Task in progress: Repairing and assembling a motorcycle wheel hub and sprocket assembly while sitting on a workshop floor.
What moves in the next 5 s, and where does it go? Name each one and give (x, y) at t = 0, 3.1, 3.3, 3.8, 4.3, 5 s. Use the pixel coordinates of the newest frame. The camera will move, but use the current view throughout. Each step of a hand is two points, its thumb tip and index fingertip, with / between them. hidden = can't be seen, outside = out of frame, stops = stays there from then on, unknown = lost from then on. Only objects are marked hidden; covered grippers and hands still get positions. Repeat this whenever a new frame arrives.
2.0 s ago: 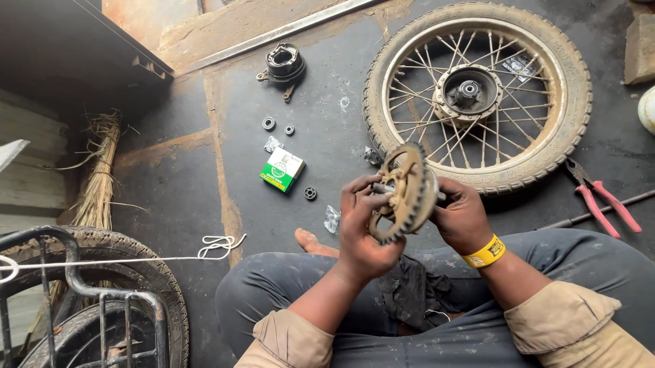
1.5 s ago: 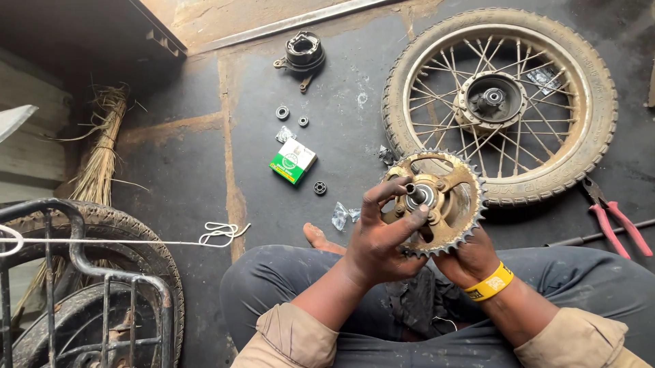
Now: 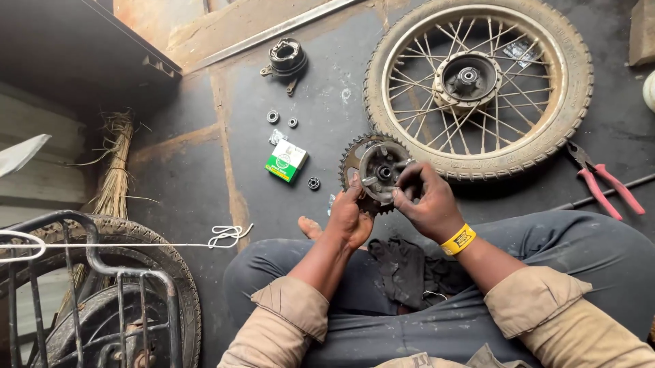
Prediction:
toothed sprocket with hub: (377, 174) (390, 200) (389, 201) (390, 204) (417, 187) (437, 199)
cylindrical metal socket: hidden (545, 162) (458, 185) (456, 214) hidden hidden
steel bearing with sleeve: hidden (386, 200) (390, 201) (389, 203) (405, 188) (412, 194)
left hand: (354, 175)/(368, 170) (391, 211)/(381, 205) (394, 209)/(382, 204) (397, 209)/(384, 208) (406, 186)/(408, 199) (404, 177)/(419, 197)
right hand: (393, 193)/(402, 181) (539, 174)/(544, 159) (459, 191)/(472, 179) (463, 213)/(465, 203) (450, 168)/(431, 153) (439, 230)/(445, 193)

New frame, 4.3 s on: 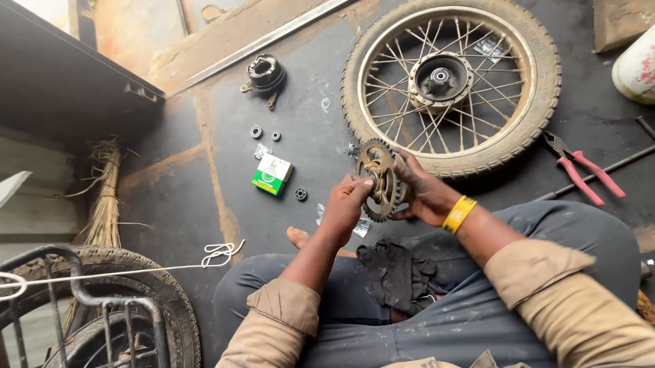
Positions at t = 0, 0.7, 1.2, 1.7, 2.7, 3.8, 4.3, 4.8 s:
toothed sprocket with hub: (380, 180) (382, 189) (378, 182) (396, 168) (363, 182) (322, 183) stops
steel bearing with sleeve: (368, 182) (371, 188) (371, 185) (266, 185) hidden hidden (326, 207) hidden
black rag: (399, 276) (399, 276) (399, 276) (399, 276) (399, 276) (390, 183) (403, 193) (373, 181)
left hand: (368, 180)/(373, 192) (361, 173)/(378, 190) (359, 164)/(379, 184) (263, 143)/(279, 172) (358, 176)/(337, 180) (335, 184)/(358, 188) (305, 170)/(336, 183) (369, 185)/(362, 160)
right hand: (400, 163)/(391, 148) (390, 220)/(383, 188) (413, 151)/(379, 168) (414, 199)/(409, 152) (393, 196)/(381, 156) (449, 172)/(433, 138) (447, 136)/(430, 121) (400, 182)/(402, 171)

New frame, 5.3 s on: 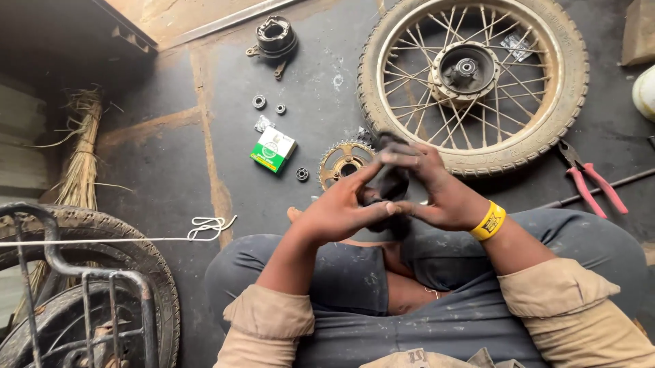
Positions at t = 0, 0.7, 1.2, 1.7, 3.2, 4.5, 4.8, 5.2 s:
black rag: (390, 189) (363, 212) (382, 211) (386, 200) (396, 207) (337, 197) (340, 199) (345, 198)
pink-handled pliers: (585, 176) (585, 176) (585, 176) (585, 176) (585, 176) (609, 155) (562, 151) (424, 196)
left hand: (389, 202)/(387, 154) (378, 226)/(377, 195) (384, 196)/(385, 215) (371, 178)/(372, 193) (399, 191)/(396, 185) (327, 174)/(328, 168) (339, 179)/(340, 171) (352, 177)/(349, 169)
right hand: (397, 200)/(392, 161) (395, 222)/(383, 187) (427, 151)/(427, 135) (411, 201)/(405, 189) (409, 194)/(408, 178) (578, 171)/(587, 151) (580, 156)/(544, 138) (435, 197)/(426, 203)

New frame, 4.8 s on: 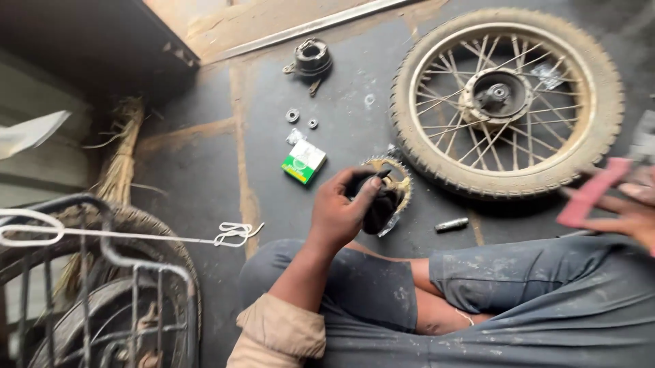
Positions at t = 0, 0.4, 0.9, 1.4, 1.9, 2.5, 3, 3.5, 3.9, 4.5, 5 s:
black rag: (375, 202) (380, 202) (386, 208) (408, 214) (410, 217) (410, 217) (409, 220) (415, 231) (414, 231) (415, 232) (387, 227)
pink-handled pliers: (606, 182) (455, 211) (466, 225) (444, 225) (436, 222) (439, 220) (433, 219) (437, 218) (433, 216) (430, 212) (583, 161)
left hand: (378, 182)/(378, 175) (390, 182)/(387, 175) (394, 190)/(390, 184) (420, 200)/(415, 195) (426, 209)/(420, 204) (424, 209)/(418, 202) (423, 208)/(418, 204) (418, 205)/(422, 214) (412, 199)/(415, 213) (415, 200)/(419, 212) (341, 192)/(355, 195)
right hand: (626, 189)/(587, 167) (468, 212)/(457, 218) (456, 230)/(441, 218) (449, 259)/(432, 241) (447, 248)/(439, 248) (439, 235)/(447, 229) (423, 228)/(434, 244) (427, 227)/(425, 219) (428, 229)/(428, 203) (423, 222)/(426, 229) (552, 174)/(555, 185)

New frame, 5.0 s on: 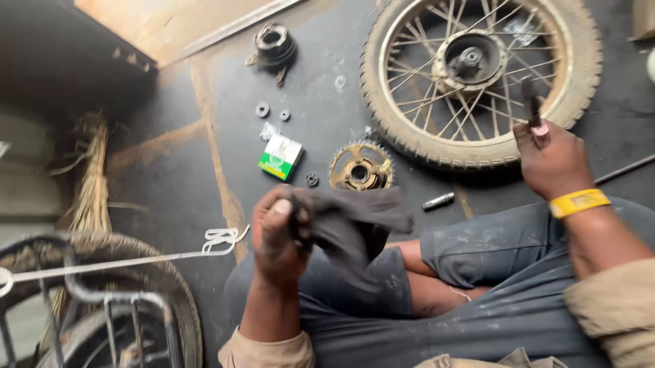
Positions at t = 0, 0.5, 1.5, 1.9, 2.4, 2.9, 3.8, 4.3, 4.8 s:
black rag: (350, 225) (368, 203) (398, 221) (379, 192) (397, 177) (404, 185) (365, 169) (358, 165) (357, 169)
pink-handled pliers: (535, 118) (423, 213) (430, 209) stops
left hand: (297, 199)/(313, 198) (358, 193)/(358, 179) (382, 205)/(388, 184) (356, 184)/(365, 176) (319, 170)/(331, 157) (340, 201)/(333, 181) (313, 154)/(304, 139) (338, 169)/(319, 168) (345, 185)/(323, 184)
right hand: (508, 136)/(514, 146) (423, 219)/(417, 191) (415, 216)/(392, 179) (423, 173)/(412, 166) (457, 116)/(440, 110) (452, 135)/(433, 122) (368, 122)/(358, 107) (371, 166)/(378, 144) (378, 189)/(375, 174)

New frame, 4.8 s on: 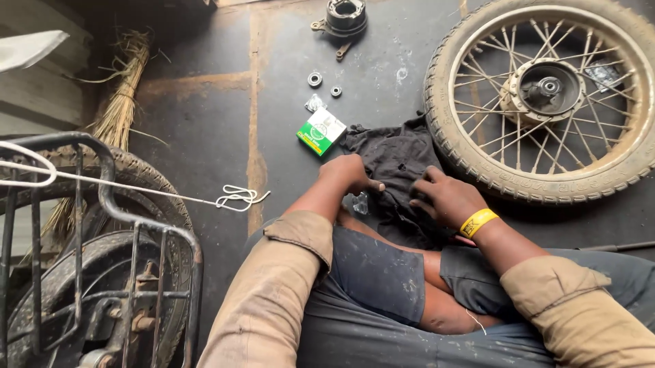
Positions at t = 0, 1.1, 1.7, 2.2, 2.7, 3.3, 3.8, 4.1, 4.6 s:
steel bearing with sleeve: hidden hidden (385, 164) (403, 164) (403, 162) (395, 173) stops
black rag: (394, 176) (389, 183) (401, 195) (401, 195) (390, 188) (389, 191) (396, 186) (398, 188) (389, 192)
left hand: (380, 189)/(355, 180) (363, 178)/(351, 173) (371, 127)/(389, 124) (401, 162)/(397, 142) (388, 152)/(375, 128) (391, 175)/(368, 142) (389, 173)/(368, 143) (391, 176)/(370, 145) (394, 174)/(363, 144)
right hand: (413, 203)/(414, 187) (410, 187)/(402, 172) (403, 185)/(405, 152) (413, 161)/(405, 152) (406, 177)/(404, 152) (403, 182)/(392, 160) (404, 183)/(391, 159) (400, 179)/(387, 163) (397, 175)/(381, 162)

